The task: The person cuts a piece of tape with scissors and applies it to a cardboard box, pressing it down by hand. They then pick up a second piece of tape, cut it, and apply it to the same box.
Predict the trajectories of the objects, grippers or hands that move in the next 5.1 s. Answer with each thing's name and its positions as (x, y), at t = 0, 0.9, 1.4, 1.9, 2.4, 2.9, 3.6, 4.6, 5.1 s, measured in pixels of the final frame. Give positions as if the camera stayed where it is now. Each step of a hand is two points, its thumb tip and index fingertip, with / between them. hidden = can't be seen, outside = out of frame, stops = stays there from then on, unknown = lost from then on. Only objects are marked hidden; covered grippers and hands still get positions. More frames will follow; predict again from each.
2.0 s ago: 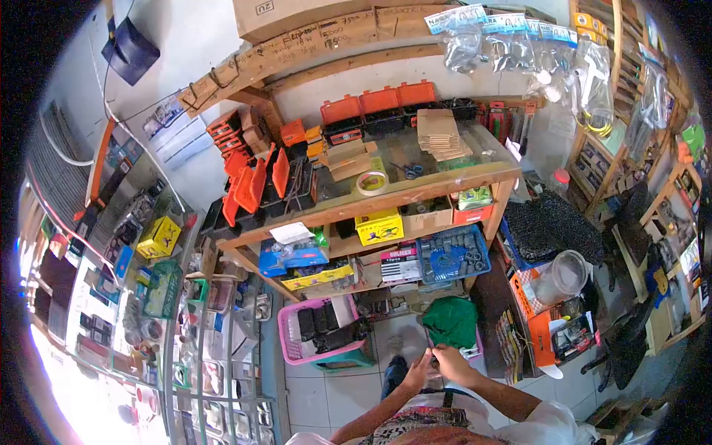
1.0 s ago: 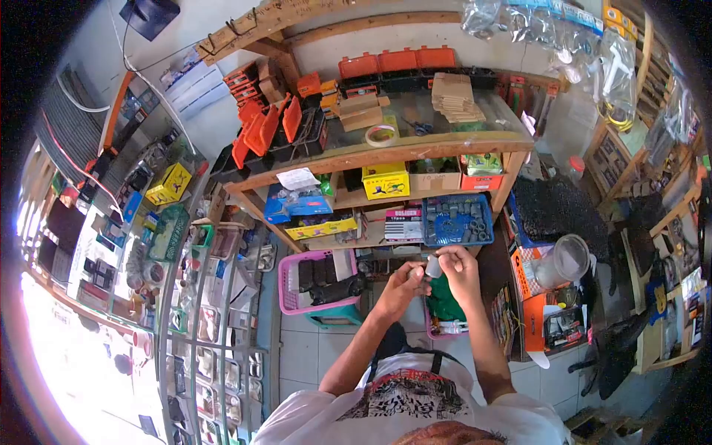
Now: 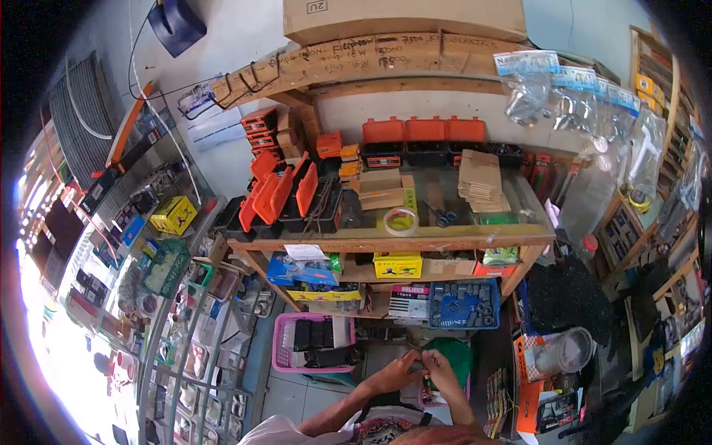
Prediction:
gray plastic pipe fitting: (418, 365) (388, 172) (378, 177) (386, 183) hidden hidden hidden hidden hidden
small brown cardboard box: (380, 189) (380, 189) (379, 189) (380, 188) (380, 196) (381, 200) (380, 198) (382, 199) (390, 200)
left hand: (423, 373)/(421, 357) (379, 217)/(368, 187) (371, 207)/(374, 191) (370, 194)/(373, 188) (372, 194)/(371, 191) (369, 207)/(366, 187) (373, 212)/(359, 188) (357, 202)/(356, 187) (367, 210)/(365, 198)
right hand: (423, 354)/(419, 360) (384, 178)/(388, 171) (379, 186)/(379, 178) (384, 192)/(382, 187) (377, 187)/(376, 183) (397, 206)/(391, 198) (395, 195)/(390, 191) (392, 189)/(403, 188) (396, 189)/(395, 184)

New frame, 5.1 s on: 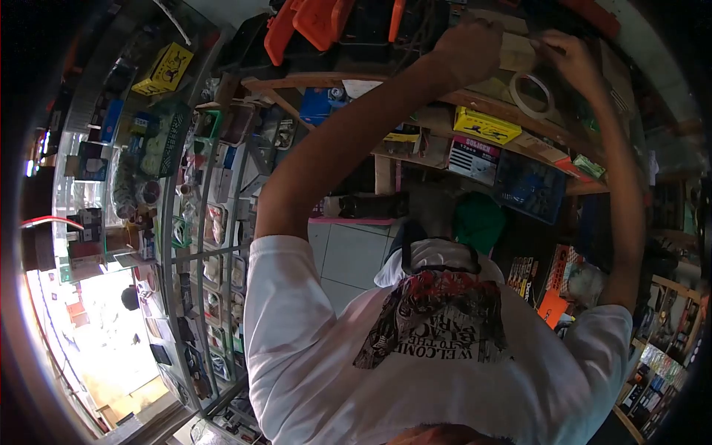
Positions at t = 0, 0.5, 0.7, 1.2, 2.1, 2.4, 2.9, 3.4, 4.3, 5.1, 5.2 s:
small brown cardboard box: (506, 47) (504, 44) (505, 39) (513, 41) (512, 37) stops
left hand: (494, 56)/(489, 37) (487, 54)/(489, 39) (487, 60)/(493, 37) (492, 67)/(494, 34) (494, 62)/(504, 48) (504, 61)/(500, 45) (501, 52)/(498, 39) (506, 63)/(512, 52) stops
right hand: (538, 45)/(534, 37) (539, 51)/(532, 35) (539, 61)/(532, 36) (555, 57)/(549, 36) (547, 25)/(534, 18) (544, 58)/(530, 35) (534, 53)/(536, 48) (540, 65)/(539, 60) (545, 60)/(550, 56) (536, 40)/(539, 27) (531, 28)/(530, 14)

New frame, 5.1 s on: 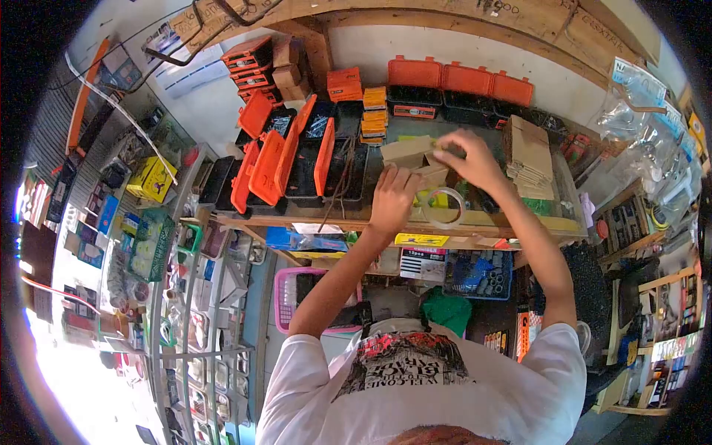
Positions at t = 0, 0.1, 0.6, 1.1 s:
right hand: (437, 160)/(440, 144) (434, 146)/(436, 129) (435, 155)/(431, 151) (433, 169)/(432, 161)

